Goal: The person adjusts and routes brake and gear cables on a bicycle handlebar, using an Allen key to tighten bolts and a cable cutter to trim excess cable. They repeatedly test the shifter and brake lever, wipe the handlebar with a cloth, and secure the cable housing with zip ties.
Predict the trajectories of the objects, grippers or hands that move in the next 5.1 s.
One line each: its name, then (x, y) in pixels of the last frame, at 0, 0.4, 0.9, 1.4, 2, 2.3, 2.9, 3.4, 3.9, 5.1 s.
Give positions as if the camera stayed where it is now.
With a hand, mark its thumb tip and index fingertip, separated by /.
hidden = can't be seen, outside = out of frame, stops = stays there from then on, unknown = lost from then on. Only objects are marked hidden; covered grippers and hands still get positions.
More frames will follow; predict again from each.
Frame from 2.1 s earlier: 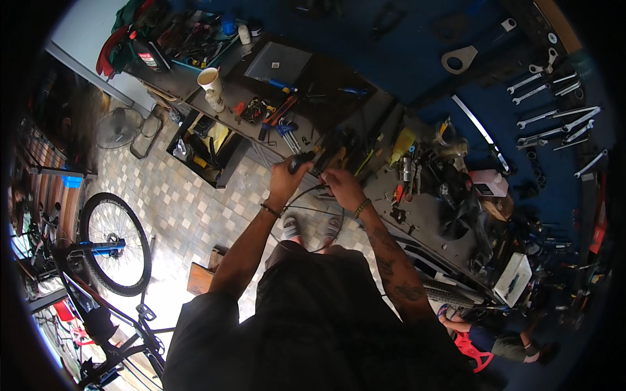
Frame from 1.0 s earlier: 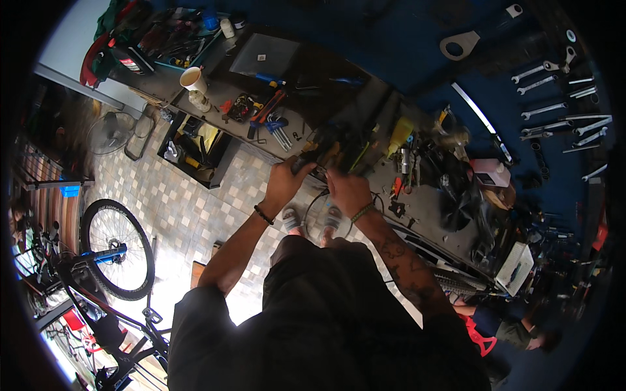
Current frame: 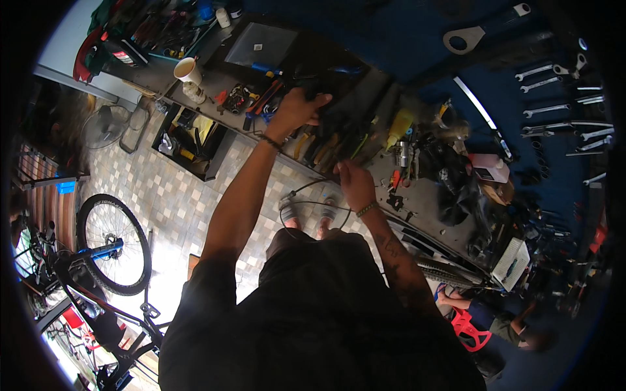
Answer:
black cable cutter: (307, 88) (384, 135) (372, 146) (372, 146) hidden hidden hidden hidden hidden hidden
loose length of black cable housing: (308, 186) (335, 205) (245, 188) (235, 200) (208, 189) (182, 194) (175, 203) (183, 230) (138, 228) (143, 218)
left hand: (332, 100)/(321, 100) (382, 140)/(381, 135) (310, 210)/(305, 196) (265, 213)/(260, 199) (237, 206)/(243, 198) (218, 220)/(226, 209) (199, 237)/(199, 230) (167, 224)/(163, 221) (170, 256)/(170, 252) (173, 254)/(174, 250)
right hand: (339, 165)/(339, 172) (352, 193)/(349, 198) (327, 173)/(320, 184) (241, 178)/(246, 186) (224, 73)/(226, 62) (191, 154)/(171, 159) (183, 177)/(176, 173) (153, 218)/(149, 211) (73, 73)/(71, 81) unknown

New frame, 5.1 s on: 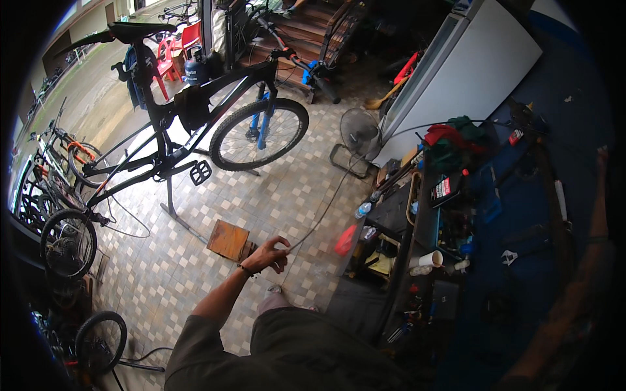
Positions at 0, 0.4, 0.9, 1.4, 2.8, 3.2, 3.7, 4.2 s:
loose length of black cable housing: (318, 223) (319, 232) (306, 268) (324, 285) (362, 297) (307, 242) (270, 202) (332, 244)
left hand: (284, 251)/(284, 249) (298, 220)/(309, 229) (268, 224)/(278, 223) (313, 208)/(314, 215) (329, 278)/(330, 274) (273, 231)/(275, 234) (240, 201)/(242, 200) (313, 245)/(315, 254)
right hand: (590, 160)/(590, 148) (394, 196)/(387, 181) (299, 248)/(300, 252) (342, 308)/(337, 313) (380, 286)/(375, 285) (440, 243)/(436, 249) (376, 266)/(377, 266) (367, 228)/(366, 240)

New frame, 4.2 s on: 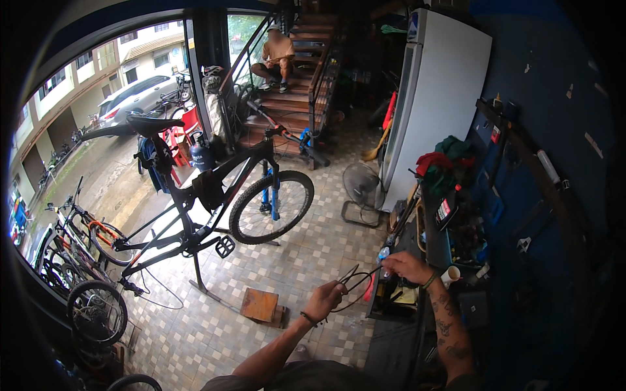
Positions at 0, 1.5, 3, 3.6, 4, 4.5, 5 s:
loose length of black cable housing: (360, 283) (343, 294) (336, 324) (307, 287) (361, 259) stops
left hand: (341, 285)/(345, 293) (329, 277)/(333, 287) (322, 305)/(326, 313) (306, 282)/(305, 288) (331, 273)/(328, 281) (271, 265)/(272, 272) (187, 193)/(185, 195)
right hand: (385, 262)/(388, 273) (370, 320)/(368, 318) (365, 343)/(360, 345) (345, 357)/(348, 358) (337, 380)/(339, 382) (359, 338)/(359, 338) (353, 304)/(353, 303)

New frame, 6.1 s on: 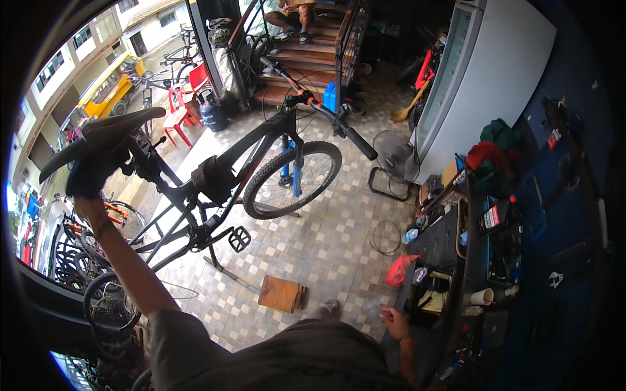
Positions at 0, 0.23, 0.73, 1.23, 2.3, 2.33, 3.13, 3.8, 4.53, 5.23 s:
dark blue cloth: (93, 174) (209, 265) (413, 322) (366, 314) (349, 275) (348, 280) (379, 305) (344, 299) (225, 152) (240, 166)
left hand: (89, 178)/(85, 174) (204, 272)/(204, 257) (419, 343)/(414, 314) (366, 325)/(380, 306) (359, 267)/(362, 255) (360, 263)/(364, 250) (398, 313)/(400, 301) (340, 295)/(334, 289) (230, 157)/(222, 152) (235, 125)/(231, 126)
right hand: (380, 316)/(381, 311) (368, 306)/(367, 303) (433, 330)/(412, 313) (359, 338)/(373, 298) (350, 326)/(346, 317) (351, 334)/(345, 329) (477, 324)/(480, 321) (479, 326)/(482, 326) (495, 243)/(495, 247) (430, 147)/(430, 150)

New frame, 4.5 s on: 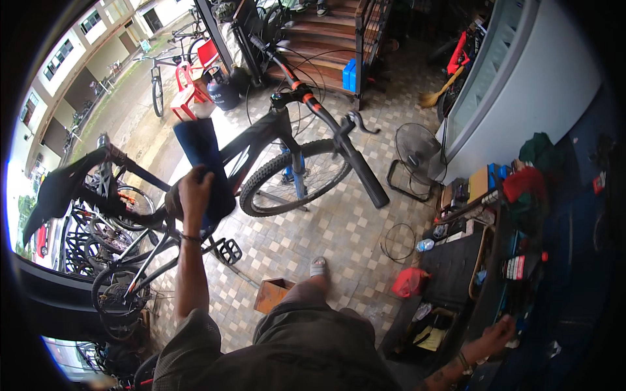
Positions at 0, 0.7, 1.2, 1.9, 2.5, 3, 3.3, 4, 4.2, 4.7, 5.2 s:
dark blue cloth: (205, 166) (226, 174) stops
black bicycle brake hose: hidden (260, 83) (260, 83) (250, 86) (287, 90) (298, 112) (298, 121) (300, 129) (312, 85) (311, 88) (320, 80)
left hand: (209, 174)/(202, 167) (215, 134)/(211, 133) (278, 95)/(273, 94) (259, 90)/(262, 88) (263, 132)/(264, 136) (291, 153)/(293, 151) (295, 168)/(304, 163) (283, 162)/(293, 155) (263, 149)/(270, 145) (271, 83)/(274, 83) (316, 90)/(327, 87)
right hand: (509, 318)/(508, 317) (467, 175)/(466, 176) (451, 149)/(451, 152) (334, 59)/(337, 58) (350, 82)/(354, 85) (331, 97)/(334, 101) (342, 110)/(342, 115) (300, 125)/(300, 129) (310, 105)/(312, 106) (313, 90)/(315, 94) (314, 101)/(311, 105)

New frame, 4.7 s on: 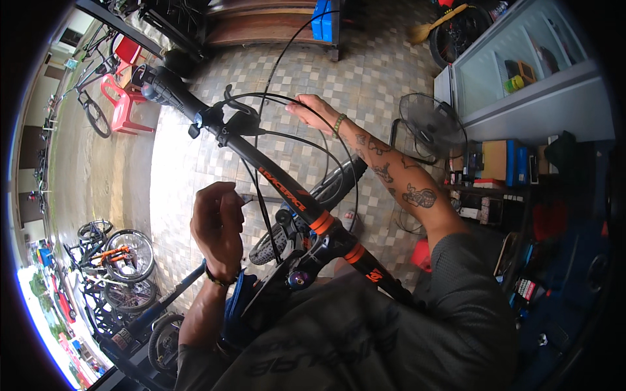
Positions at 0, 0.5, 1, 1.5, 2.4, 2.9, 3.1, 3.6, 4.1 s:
black bicycle brake hose: (293, 137) (336, 184) (418, 219) (600, 215) (546, 217) (587, 219) (570, 190) (490, 159) (526, 195)
small black hose fitting: hidden hidden hidden hidden (575, 169) (557, 187) (560, 185) (565, 178) (576, 182)
left hand: (229, 197)/(232, 189) (323, 184)/(342, 172) (450, 129)/(457, 119) unknown
right hand: (285, 109)/(289, 111) (302, 147)/(300, 158) (381, 121)/(377, 120) unknown

